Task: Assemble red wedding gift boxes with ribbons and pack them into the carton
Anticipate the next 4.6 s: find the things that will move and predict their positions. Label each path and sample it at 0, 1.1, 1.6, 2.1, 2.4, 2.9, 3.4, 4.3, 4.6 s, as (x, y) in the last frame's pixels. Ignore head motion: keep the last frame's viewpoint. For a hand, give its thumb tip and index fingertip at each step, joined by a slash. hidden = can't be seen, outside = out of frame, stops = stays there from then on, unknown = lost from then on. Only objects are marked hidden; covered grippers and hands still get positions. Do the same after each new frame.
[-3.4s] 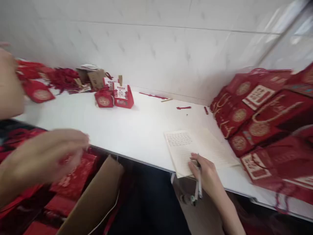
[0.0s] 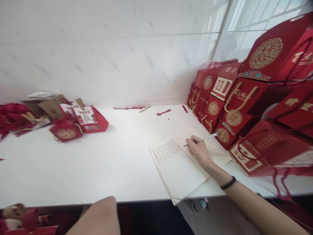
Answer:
clear pen with black grip: (202, 140) (197, 141) (195, 139) (194, 139) (194, 140) (201, 143) (153, 170) (138, 161) (140, 161)
red gift box with white illustrated flap and gold loop: (91, 119) (91, 119) (89, 116) (89, 120) (93, 125) (107, 155) (120, 171) (129, 185) (129, 186)
right hand: (187, 140)/(193, 146) (181, 143)/(189, 148) (181, 141)/(187, 146) (180, 141)/(187, 147) (181, 142)/(187, 147) (184, 138)/(184, 145) (134, 167)/(142, 142) (128, 152)/(132, 151) (128, 151)/(132, 150)

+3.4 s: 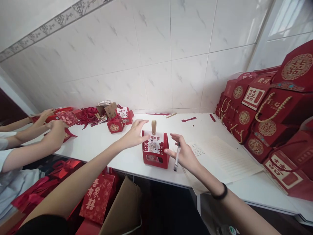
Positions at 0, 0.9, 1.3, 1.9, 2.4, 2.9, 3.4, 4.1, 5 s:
clear pen with black grip: (177, 157) (167, 147) (168, 147) (170, 148) stops
red gift box with white illustrated flap and gold loop: (156, 149) (161, 158) stops
left hand: (149, 136)/(149, 124) (159, 142)/(160, 143) (162, 137)/(163, 136) (162, 137)/(159, 139) (159, 139)/(159, 139) (158, 139)/(158, 138) (157, 142)/(162, 138) stops
right hand: (164, 150)/(169, 136) (161, 140)/(163, 140) (161, 139)/(163, 139) (163, 140)/(164, 141) (164, 141)/(165, 141) stops

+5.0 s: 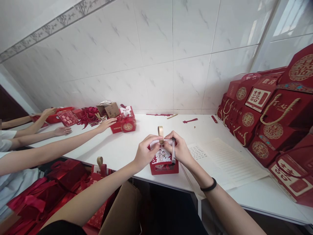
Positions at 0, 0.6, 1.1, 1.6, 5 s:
red gift box with white illustrated flap and gold loop: (164, 159) (164, 160) (164, 159) (164, 160) (65, 220)
left hand: (159, 143)/(163, 139) (159, 143)/(163, 139) (159, 143)/(163, 139) (158, 142)/(162, 140) (69, 188)/(70, 191)

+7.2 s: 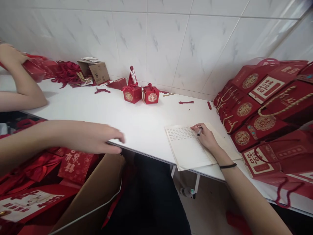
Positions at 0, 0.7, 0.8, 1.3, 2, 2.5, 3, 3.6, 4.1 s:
clear pen with black grip: (200, 131) (199, 131) (199, 132) (237, 139) (193, 150) (192, 149) (196, 145) stops
left hand: (126, 151)/(130, 143) (180, 124)/(180, 124) (180, 126)/(180, 124) (180, 133)/(183, 133) (180, 133)/(186, 136) stops
right hand: (194, 127)/(194, 129) (195, 125)/(193, 126) (195, 125)/(193, 126) (223, 128)/(206, 130) (177, 142)/(177, 142) (174, 143)/(175, 144) (177, 137)/(181, 144) (177, 140)/(182, 147) (179, 140)/(184, 146)

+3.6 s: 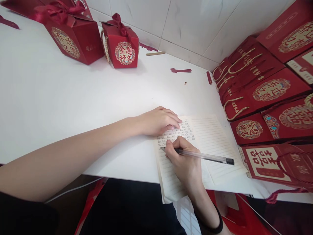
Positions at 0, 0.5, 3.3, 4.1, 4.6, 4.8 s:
clear pen with black grip: (198, 155) (199, 154) (255, 170) (238, 160) (245, 162) (248, 163)
right hand: (169, 142)/(177, 157) (171, 142)/(180, 156) (232, 150)/(223, 162) (221, 146)/(218, 155) unknown

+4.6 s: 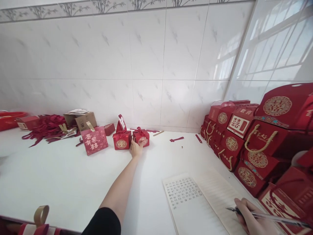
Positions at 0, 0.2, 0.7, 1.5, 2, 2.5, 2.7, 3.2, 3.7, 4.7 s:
clear pen with black grip: (265, 215) (267, 215) (267, 213) (258, 211) (258, 210) (269, 214) (268, 216) (271, 215) (268, 217) (278, 227)
small red gift box with ribbon bow, gold emblem and rope handle: (141, 138) (144, 140) (151, 147) (151, 149) (150, 149) (151, 148) (151, 147) (152, 145) stops
left hand: (143, 141)/(134, 138) (144, 143)/(138, 139) (147, 150)/(145, 144) (145, 159)/(146, 161) (147, 161)/(147, 164) (148, 160)/(147, 163) (148, 156)/(146, 160) (149, 156)/(146, 160) (146, 155)/(146, 157) (159, 146)/(140, 146)

